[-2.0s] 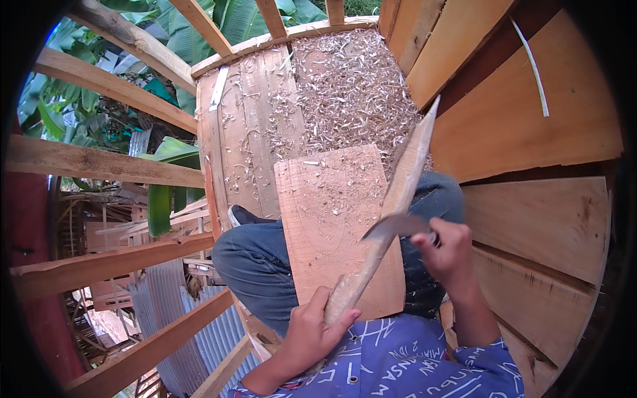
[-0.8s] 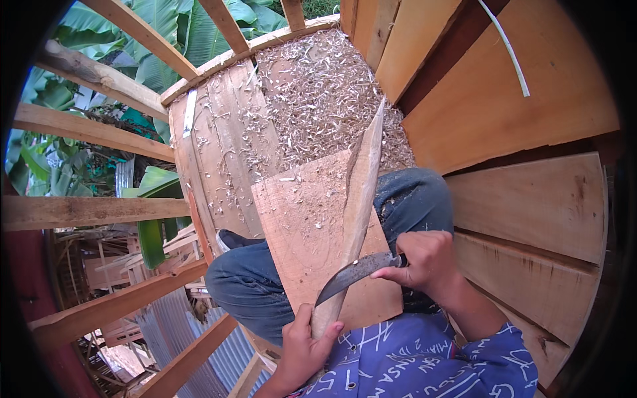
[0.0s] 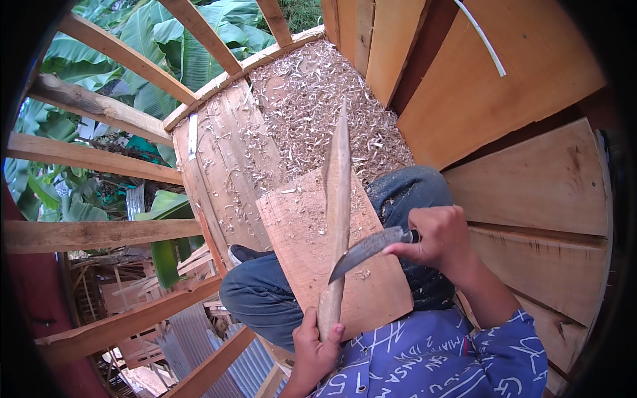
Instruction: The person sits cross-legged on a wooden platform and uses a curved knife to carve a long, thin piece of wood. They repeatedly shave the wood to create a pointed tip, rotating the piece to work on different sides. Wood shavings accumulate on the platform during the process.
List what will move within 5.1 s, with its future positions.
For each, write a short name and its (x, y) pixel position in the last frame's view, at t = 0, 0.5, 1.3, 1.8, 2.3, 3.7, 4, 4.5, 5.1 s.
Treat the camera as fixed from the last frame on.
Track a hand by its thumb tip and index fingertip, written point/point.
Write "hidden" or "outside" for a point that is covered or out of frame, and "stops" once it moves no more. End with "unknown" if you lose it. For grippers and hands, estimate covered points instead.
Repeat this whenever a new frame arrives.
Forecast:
long pointed wooden stick: (337, 229) (341, 226) (348, 222) (340, 224) (374, 241) (397, 257) (379, 238) (387, 240) (386, 247)
curved knife: (378, 242) (364, 255) (399, 173) (405, 167) (415, 167) (445, 167) (437, 188) (407, 225) (393, 252)
left hand: (341, 323)/(331, 320) (343, 320)/(332, 319) (343, 317)/(335, 313) (340, 302)/(348, 282) (363, 319)/(369, 316) (379, 324)/(382, 326) (367, 316)/(363, 310) (378, 320)/(369, 305) (379, 324)/(364, 305)
right hand: (384, 251)/(423, 239) (367, 271)/(406, 252) (402, 187)/(425, 199) (407, 185)/(426, 201) (407, 187)/(432, 199) (440, 179)/(452, 202) (431, 209)/(436, 232) (399, 243)/(419, 242) (394, 261)/(411, 250)

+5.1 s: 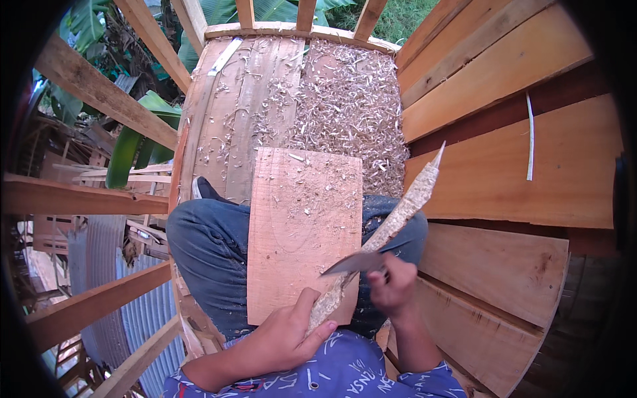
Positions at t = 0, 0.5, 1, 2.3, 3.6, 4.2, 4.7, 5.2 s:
long pointed wooden stick: (366, 254) (355, 252) (344, 244) (357, 249) (339, 219) (330, 224) stops
curved knife: (364, 262) (415, 215) (373, 231) (333, 277) (417, 195) (417, 200) (403, 197) (399, 197)
left hand: (330, 322)/(318, 298) (328, 319)/(313, 295) (325, 312)/(311, 290) (324, 310)/(313, 288) (323, 284)/(317, 266) (326, 279)/(321, 261) stops
right hand: (365, 270)/(379, 268) (390, 245)/(394, 254) (366, 260)/(375, 261) (344, 278)/(358, 274) (388, 215)/(394, 226) (391, 217)/(392, 233) (374, 218)/(381, 233) (373, 218)/(380, 232)

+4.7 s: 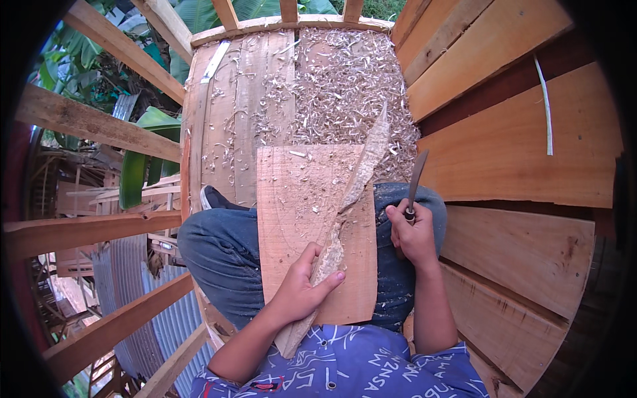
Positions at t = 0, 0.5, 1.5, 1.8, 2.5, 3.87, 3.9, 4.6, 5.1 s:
long pointed wooden stick: (340, 219) (341, 219) (343, 220) (343, 220) (344, 221) (332, 241) (332, 241) (358, 248) (263, 237)
curved knife: (415, 182) (411, 182) (385, 182) (385, 183) (373, 189) (383, 234) (358, 252) (374, 252) (482, 180)
left hand: (343, 274)/(335, 259) (344, 274)/(334, 258) (344, 274)/(334, 258) (345, 274)/(334, 258) (343, 276)/(336, 257) (325, 321)/(316, 289) (325, 319)/(315, 287) (337, 335)/(328, 298) (288, 315)/(271, 287)
right hand: (387, 208)/(396, 223) (386, 208)/(395, 222) (368, 216)/(381, 217) (370, 216)/(381, 218) (365, 218)/(376, 219) (379, 228)/(394, 245) (366, 241)/(385, 255) (396, 214)/(407, 233) (457, 183)/(459, 204)

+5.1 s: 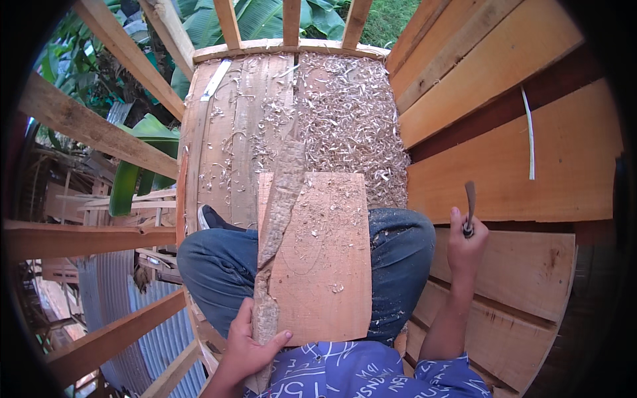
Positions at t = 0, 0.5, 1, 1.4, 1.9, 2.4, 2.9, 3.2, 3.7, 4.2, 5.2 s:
long pointed wooden stick: (267, 257) (349, 261) (356, 271) (358, 262) (327, 257) (343, 268) (334, 258) (336, 263) (330, 258) (337, 253) (345, 257)
curved knife: (471, 205) (342, 293) (463, 210) (357, 278) (409, 234) (467, 180) (341, 279) (340, 284) (433, 210) (328, 274) (346, 255)
left hand: (290, 331)/(273, 305) (324, 336)/(326, 330) (326, 340)/(325, 340) (331, 333)/(332, 332) (316, 335)/(319, 335) (323, 343)/(326, 345) (319, 334)/(323, 332) (321, 339)/(326, 335) (314, 336)/(322, 336) (319, 334)/(328, 332) (326, 332)/(331, 333)
right hand: (448, 209)/(449, 227) (339, 309)/(380, 291) (450, 224)/(457, 239) (349, 289)/(394, 275) (404, 248)/(424, 253) (461, 193)/(453, 220) (351, 317)/(354, 303) (369, 311)/(354, 306) (417, 252)/(413, 247) (351, 301)/(349, 288) (369, 281)/(365, 275)

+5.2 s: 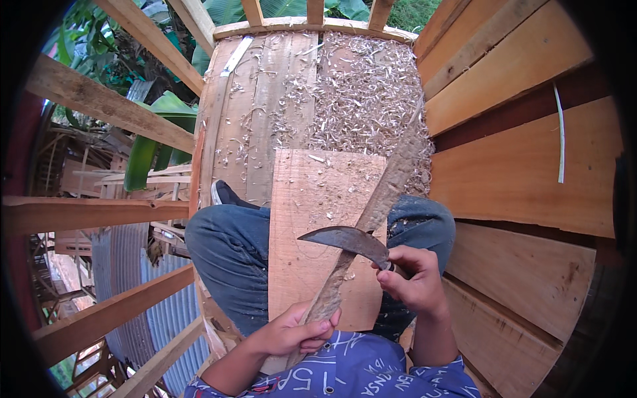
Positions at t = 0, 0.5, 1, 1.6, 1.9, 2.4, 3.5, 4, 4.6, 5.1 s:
long pointed wooden stick: (356, 244) (347, 235) (338, 233) (324, 228) (352, 240) (354, 239) (372, 254) (345, 236) (317, 222) (366, 241)
curved knife: (358, 242) (357, 239) (363, 238) (491, 186) (359, 239) (431, 213) (364, 261) (428, 224) (417, 227) (374, 241)
left hand: (329, 323)/(335, 323) (322, 320)/(330, 323) (320, 314)/(326, 317) (309, 310)/(317, 313) (330, 316)/(337, 318) (323, 324)/(331, 328) (331, 336)/(336, 336) (321, 319)/(326, 321) (305, 311)/(312, 313) (333, 321)/(337, 319)
right hand: (380, 272)/(377, 264) (378, 272)/(373, 267) (379, 275)/(375, 273) (471, 211)/(466, 209) (376, 272)/(370, 272) (414, 238)/(418, 233) (380, 294)/(376, 301) (414, 257)/(414, 275) (403, 267)/(402, 273) (375, 271)/(382, 286)

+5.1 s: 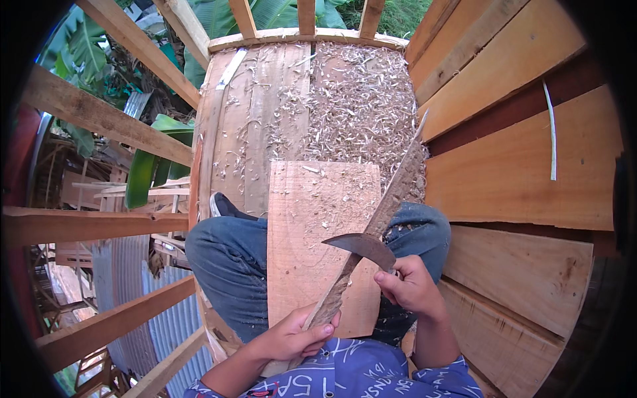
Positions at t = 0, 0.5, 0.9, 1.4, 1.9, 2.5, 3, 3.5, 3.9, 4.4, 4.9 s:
long pointed wooden stick: (362, 249) (355, 246) (360, 253) (363, 285) (365, 290) (362, 274) (355, 273) (362, 284) (356, 287) (341, 307) (371, 291)
curved knife: (370, 249) (355, 263) (360, 272) (424, 215) (450, 204) (363, 298) (401, 282) (422, 268) (419, 272) (410, 246) (449, 228)
left hand: (332, 327)/(336, 325) (328, 328)/(331, 325) (325, 322)/(320, 311) (331, 341)/(327, 325) (330, 347)/(328, 331) (323, 338)/(311, 318) (315, 347)/(300, 323) (319, 350)/(303, 325) (323, 343)/(310, 318) (333, 341)/(327, 307) (335, 344)/(322, 323)
right hand: (372, 277)/(380, 292) (367, 283)/(379, 298) (369, 293)/(375, 288) (404, 240)/(421, 252) (442, 218)/(446, 241) (363, 310)/(393, 306) (393, 295)/(421, 295) (413, 281)/(431, 286) (414, 289)/(427, 289) (415, 258)/(425, 250) (440, 245)/(447, 260)

